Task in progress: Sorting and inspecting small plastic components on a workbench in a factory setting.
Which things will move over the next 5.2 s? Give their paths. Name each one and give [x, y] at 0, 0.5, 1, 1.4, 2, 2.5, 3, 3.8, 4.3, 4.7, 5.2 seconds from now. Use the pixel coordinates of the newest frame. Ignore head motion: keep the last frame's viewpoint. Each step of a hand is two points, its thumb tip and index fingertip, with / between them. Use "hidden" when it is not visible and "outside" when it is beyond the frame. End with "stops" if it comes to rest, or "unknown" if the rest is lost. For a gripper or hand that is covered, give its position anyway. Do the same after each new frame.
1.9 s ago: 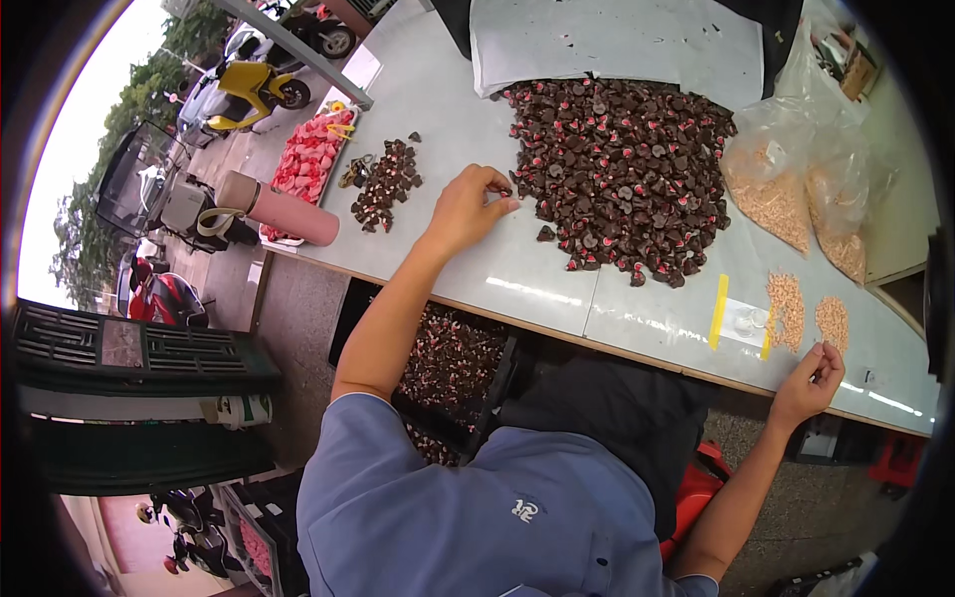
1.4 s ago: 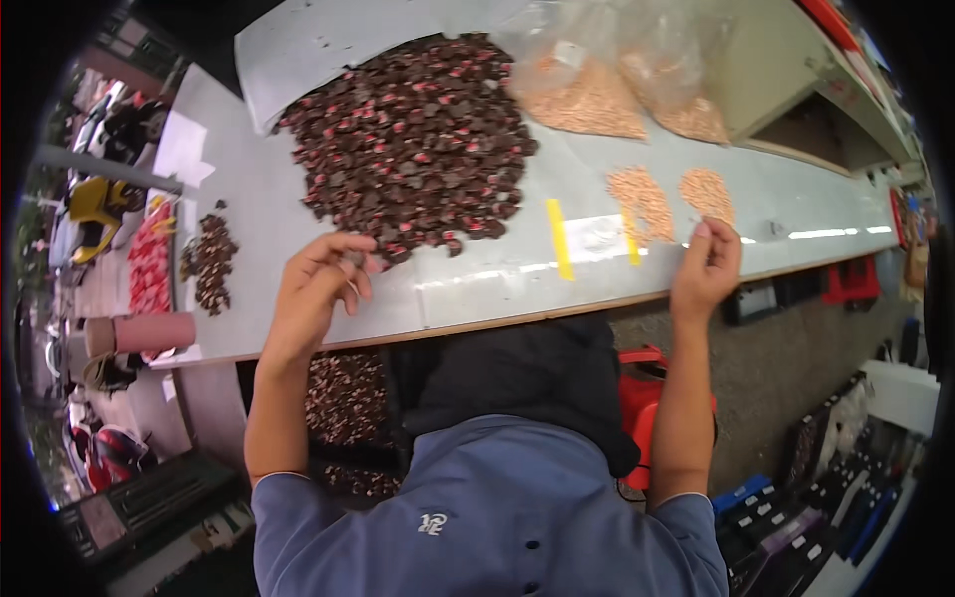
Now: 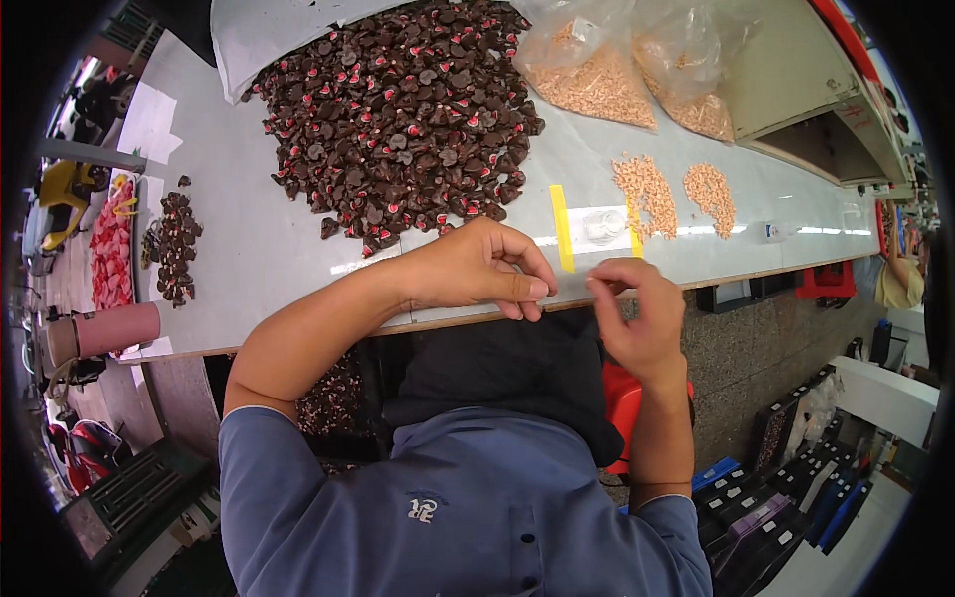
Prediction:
dark brown plastic piece: hidden [555, 278] [549, 303] [552, 302] [555, 287] [552, 277] [552, 276] [544, 280] [532, 282] [535, 284] [544, 290]
tiny peach plastic peg: [588, 278] [570, 287] [552, 297] [555, 294] hidden hidden [562, 277] [551, 283] [541, 284] [544, 288] [548, 292]
right hand: [602, 278]/[606, 270] [566, 284]/[566, 270] [562, 299]/[565, 290] [568, 294]/[570, 288] [640, 231]/[641, 228] [633, 240]/[633, 238] [579, 278]/[582, 276] [651, 259]/[651, 251] [699, 224]/[705, 221] [697, 220]/[700, 215] [609, 274]/[617, 273]

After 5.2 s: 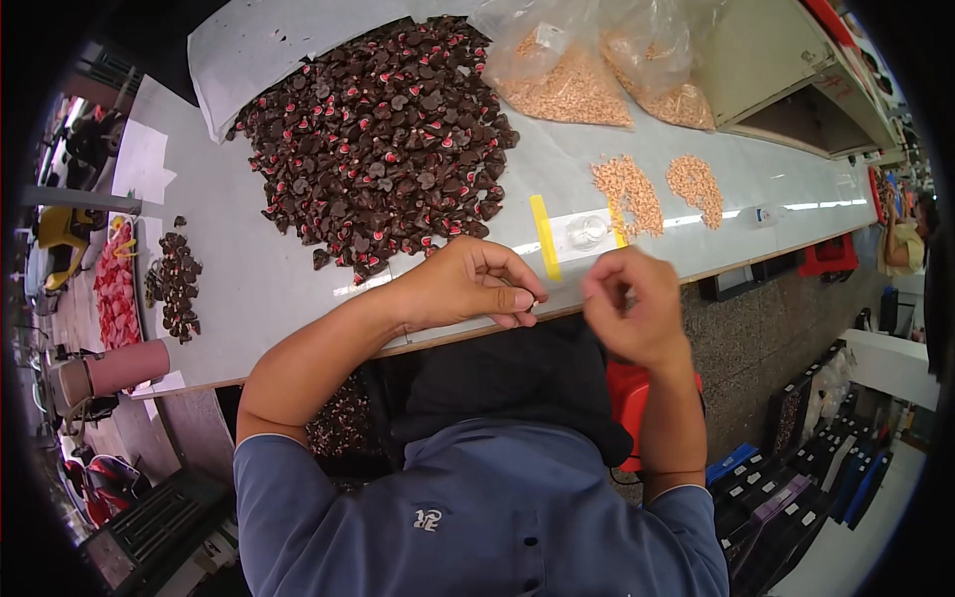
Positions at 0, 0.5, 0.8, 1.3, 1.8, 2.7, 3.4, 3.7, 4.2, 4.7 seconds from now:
left hand: [532, 301]/[536, 296] [535, 306]/[535, 306] [534, 312]/[534, 312] [536, 312]/[536, 311] [535, 300]/[550, 293] [532, 287]/[546, 282] [524, 293]/[539, 293] [525, 291]/[540, 289] [420, 219]/[417, 177] [201, 274]/[184, 261]
right hand: [597, 279]/[604, 278] [549, 299]/[551, 293] [550, 307]/[551, 301] [560, 296]/[561, 291] [622, 233]/[624, 231] [558, 282]/[559, 280] [581, 269]/[598, 267] [712, 220]/[709, 226] [707, 219]/[703, 220] [701, 216]/[696, 217]

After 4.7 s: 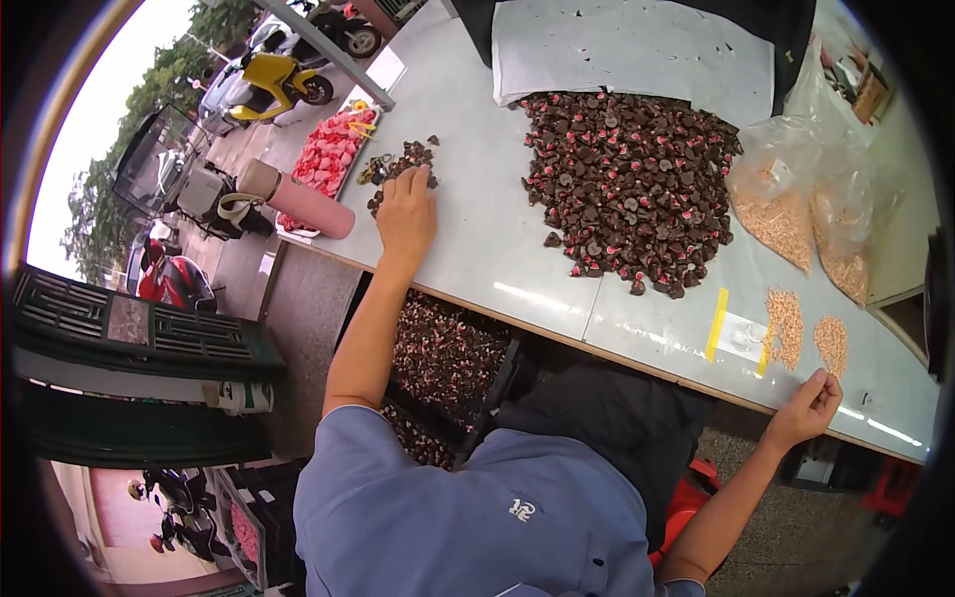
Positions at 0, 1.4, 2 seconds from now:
dark brown plastic piece: hidden [605, 293] [685, 354]
left hand: [433, 190]/[426, 170] [618, 309]/[629, 293] [680, 360]/[692, 356]
right hand: [823, 372]/[819, 373] [796, 364]/[797, 363] [771, 369]/[775, 368]

